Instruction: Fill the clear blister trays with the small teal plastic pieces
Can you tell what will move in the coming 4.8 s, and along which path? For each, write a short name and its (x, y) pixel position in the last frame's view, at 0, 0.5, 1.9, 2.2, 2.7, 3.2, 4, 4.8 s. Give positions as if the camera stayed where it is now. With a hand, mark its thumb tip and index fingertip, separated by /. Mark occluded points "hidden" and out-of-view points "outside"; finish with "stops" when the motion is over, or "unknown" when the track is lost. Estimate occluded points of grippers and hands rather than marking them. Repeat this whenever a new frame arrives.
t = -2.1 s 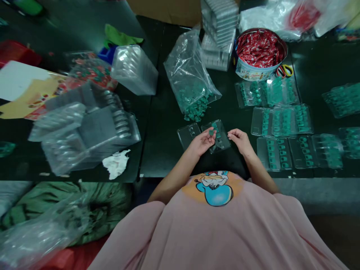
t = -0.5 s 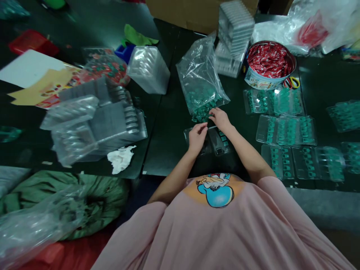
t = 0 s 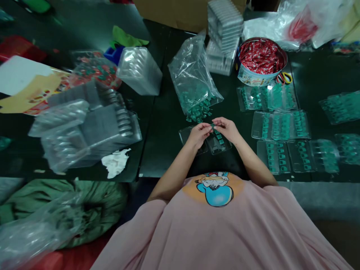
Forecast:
small teal plastic piece: (213, 126) (216, 131) (217, 136) (219, 137) (220, 138) (223, 136) hidden hidden
left hand: (213, 127)/(209, 127) (215, 133)/(214, 132) (215, 139)/(213, 131) (217, 140)/(216, 133) (218, 141)/(219, 133) (223, 137)/(225, 133) (224, 148)/(228, 146) (222, 148)/(225, 145)
right hand: (214, 128)/(212, 123) (216, 133)/(215, 130) (221, 137)/(221, 136) (223, 134)/(225, 135) (223, 136)/(227, 134) (226, 134)/(229, 133) (233, 134)/(236, 134) (224, 124)/(227, 123)

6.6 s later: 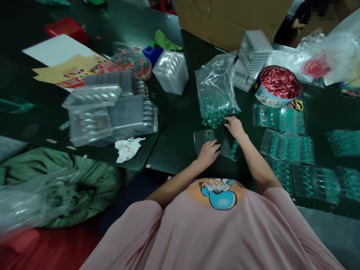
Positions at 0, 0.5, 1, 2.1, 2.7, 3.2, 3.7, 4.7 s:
small teal plastic piece: (226, 121) (214, 130) (211, 136) hidden hidden hidden hidden hidden
small teal plastic piece: hidden hidden hidden (220, 123) (214, 128) (211, 134) stops
left hand: (218, 151)/(220, 146) (212, 133)/(211, 131) (211, 133)/(210, 134) (210, 136)/(213, 135) (213, 128)/(213, 128) (211, 133)/(210, 132) (210, 134)/(208, 133) (208, 135)/(206, 132)
right hand: (226, 125)/(224, 121) (216, 132)/(216, 128) (213, 135)/(210, 134) (222, 125)/(220, 123) (215, 129)/(215, 126) (212, 134)/(210, 133) (212, 135)/(211, 135) (217, 136)/(215, 136)

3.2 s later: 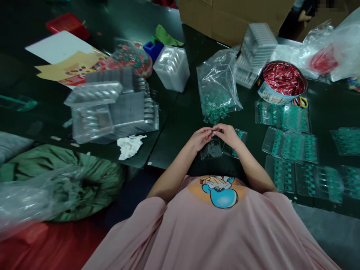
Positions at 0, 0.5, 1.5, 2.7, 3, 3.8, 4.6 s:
small teal plastic piece: hidden hidden hidden hidden (218, 121) (219, 131) (215, 136)
left hand: (213, 130)/(211, 130) (211, 132)/(210, 130) (209, 133)/(208, 130) (213, 139)/(216, 138) (213, 139)/(216, 137) (211, 135)/(214, 132) (215, 136)/(213, 133)
right hand: (214, 132)/(211, 131) (214, 133)/(212, 133) (219, 134)/(217, 133) (219, 127)/(217, 126) (220, 125)/(217, 121) (221, 131)/(221, 129) (217, 135)/(215, 134)

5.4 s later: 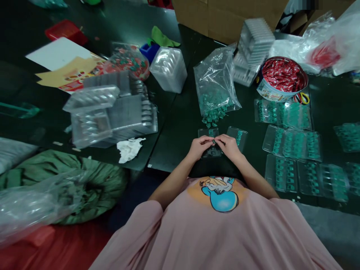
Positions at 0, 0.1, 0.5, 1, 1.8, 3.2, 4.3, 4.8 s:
left hand: (214, 143)/(214, 139) (214, 144)/(214, 141) (212, 143)/(214, 141) (213, 145)/(214, 142) (213, 137)/(211, 136) (210, 136)/(210, 131) (214, 143)/(216, 141) (209, 132)/(210, 128)
right hand: (216, 140)/(213, 142) (216, 141)/(213, 142) (215, 143)/(214, 143) (215, 146)/(214, 147) (217, 140)/(220, 141) (218, 138)/(219, 135) (217, 126)/(216, 125) (214, 125)/(214, 126)

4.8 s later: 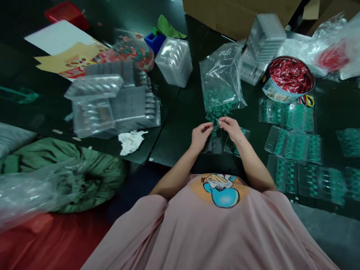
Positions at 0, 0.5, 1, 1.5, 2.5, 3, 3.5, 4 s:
small teal plastic piece: (217, 122) (215, 130) (215, 136) (213, 136) (212, 138) (216, 138) (215, 140) (215, 141)
left hand: (213, 129)/(213, 125) (214, 131)/(213, 129) (213, 135)/(213, 134) (211, 136)/(211, 134) (213, 139)/(210, 136) (215, 139)/(213, 136) stops
right hand: (217, 122)/(217, 123) (217, 128)/(215, 130) (216, 134)/(216, 133) (213, 135)/(216, 138) (211, 138)/(214, 141) (215, 138)/(217, 141) (215, 140)/(217, 142) (216, 141)/(217, 143)

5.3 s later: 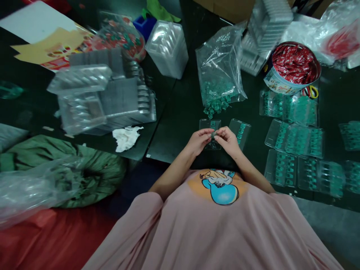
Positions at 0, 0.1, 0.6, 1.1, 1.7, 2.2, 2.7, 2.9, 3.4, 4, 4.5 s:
left hand: (213, 135)/(212, 132) (213, 135)/(213, 133) (215, 135)/(212, 133) (212, 139)/(211, 135) (211, 140)/(215, 139) (211, 140)/(214, 137) (210, 141)/(213, 139) (211, 141)/(214, 137) (208, 125)/(207, 123) (211, 146)/(213, 143) (211, 146)/(213, 146)
right hand: (215, 136)/(218, 135) (215, 136)/(219, 134) (217, 133)/(220, 134) (216, 137)/(219, 137) (221, 137)/(222, 138) (218, 139)/(217, 139) (215, 137)/(212, 136) (215, 120)/(212, 117) (213, 119)/(211, 119) (220, 130)/(219, 131) (219, 126)/(216, 123)

